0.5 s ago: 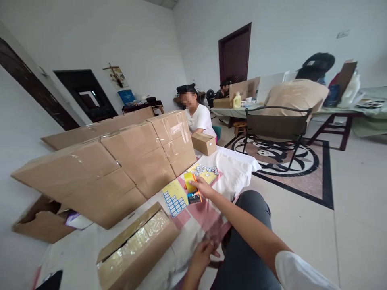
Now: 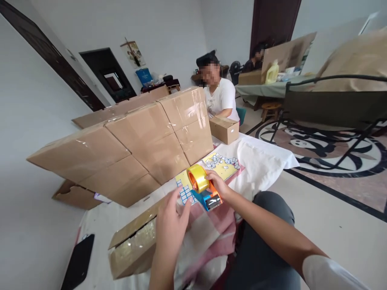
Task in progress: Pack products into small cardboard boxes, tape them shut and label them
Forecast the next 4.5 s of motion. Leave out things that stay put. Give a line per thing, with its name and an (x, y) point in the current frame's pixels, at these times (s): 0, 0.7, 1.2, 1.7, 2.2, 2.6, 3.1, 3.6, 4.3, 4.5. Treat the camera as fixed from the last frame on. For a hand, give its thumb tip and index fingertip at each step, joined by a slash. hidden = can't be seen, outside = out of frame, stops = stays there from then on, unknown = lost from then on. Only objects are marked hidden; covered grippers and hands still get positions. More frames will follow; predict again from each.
tape dispenser with yellow roll: (203, 187) (207, 182) (212, 169) (206, 188) (201, 184) stops
strip of clear tape: hidden hidden (219, 200) (191, 210) (170, 228) (168, 227) (188, 224) (185, 228) (184, 231) (185, 233)
left hand: (191, 200)/(183, 188) (209, 196)/(211, 197) (220, 200)/(224, 210) (197, 218)/(197, 216) (175, 236)/(176, 235) (176, 240)/(173, 232) (194, 231)/(191, 227) (193, 240)/(191, 234) (181, 248)/(187, 240) (181, 250)/(185, 241)
right hand: (206, 178)/(199, 179) (214, 171)/(207, 180) (223, 158)/(221, 171) (212, 163)/(214, 175) (198, 173)/(200, 178) (192, 188)/(193, 190) (189, 220)/(184, 221) (189, 227)/(190, 232) (188, 222)/(190, 225) (188, 223)/(190, 224)

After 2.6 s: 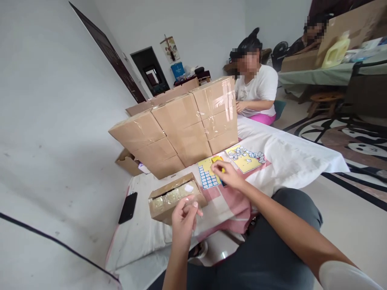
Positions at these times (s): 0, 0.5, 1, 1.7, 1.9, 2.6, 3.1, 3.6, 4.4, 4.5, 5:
strip of clear tape: (190, 192) (206, 194) (203, 196) (202, 198) (203, 199) (202, 201) (208, 221) (216, 231) (204, 239) (204, 240) (211, 253)
left hand: (196, 201)/(194, 198) (210, 200)/(208, 199) (209, 205)/(208, 203) (200, 207)/(204, 205) (199, 207)/(203, 205) (199, 211)/(204, 208) (207, 219)/(211, 218) (215, 227)/(220, 228) (203, 237)/(209, 238) (204, 239)/(210, 240) (211, 252)/(218, 251)
right hand: (212, 168)/(213, 171) (207, 191)/(203, 191) (207, 196)/(207, 200) (207, 192)/(208, 195) (206, 193)/(208, 195) (208, 190)/(210, 193) (222, 169)/(225, 172) unknown

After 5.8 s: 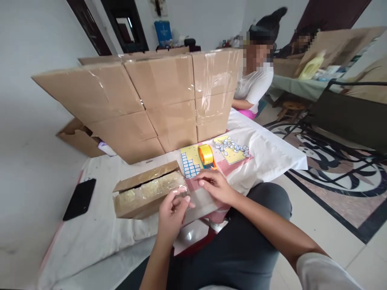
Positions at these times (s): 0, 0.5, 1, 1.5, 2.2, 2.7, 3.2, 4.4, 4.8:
small taped cardboard box: (149, 191) (149, 191) (149, 191) (151, 189) (143, 191) (140, 192) (133, 195) (138, 194) (146, 186)
strip of clear tape: (187, 187) (190, 190) (168, 209) (121, 206) (142, 187) (141, 185) (139, 185) (149, 183) hidden
left hand: (190, 195)/(185, 191) (197, 198)/(196, 192) (164, 222)/(163, 196) (145, 201)/(118, 179) (145, 207)/(143, 199) (146, 205)/(143, 197) (134, 202)/(136, 201) (150, 201)/(153, 191) (163, 196)/(164, 182)
right hand: (197, 182)/(196, 183) (192, 183)/(194, 186) (173, 206)/(172, 213) (127, 200)/(135, 202) (143, 179)/(145, 182) (143, 178)/(147, 181) (143, 174)/(145, 177) (158, 165)/(163, 156) (211, 148)/(215, 143)

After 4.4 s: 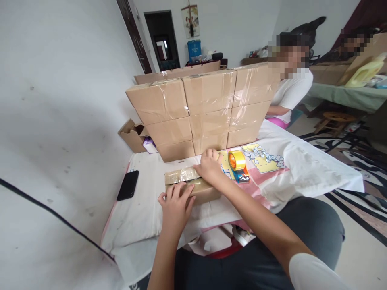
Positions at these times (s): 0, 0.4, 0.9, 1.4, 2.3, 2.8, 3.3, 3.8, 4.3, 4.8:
tape dispenser with yellow roll: (238, 165) (238, 165) (251, 156) (270, 155) stops
small taped cardboard box: (190, 184) (202, 179) (215, 177) (225, 183) stops
yellow sheet of blue-edged labels: (225, 165) (225, 165) (225, 165) (223, 165) (237, 192) (243, 194) (260, 181) (265, 156) (270, 160) (290, 166)
left hand: (192, 194)/(194, 186) (203, 192)/(205, 179) (204, 192)/(207, 180) (238, 198)/(242, 190) unknown
right hand: (197, 164)/(201, 156) (245, 153)/(248, 149) (245, 157)/(250, 147) (230, 171)/(231, 163) (236, 171)/(236, 167) (250, 171)/(250, 174) (273, 170)/(268, 187) (269, 164)/(262, 173) (268, 164)/(260, 169) (266, 174)/(260, 174)

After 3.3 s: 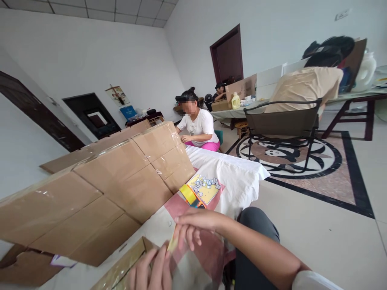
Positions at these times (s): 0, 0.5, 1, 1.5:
yellow sheet of blue-edged labels: (174, 239) (177, 203) (183, 204) (197, 201)
right hand: (171, 225)/(181, 242) (168, 220)/(174, 228) (176, 215)/(175, 222) (173, 229)/(170, 233)

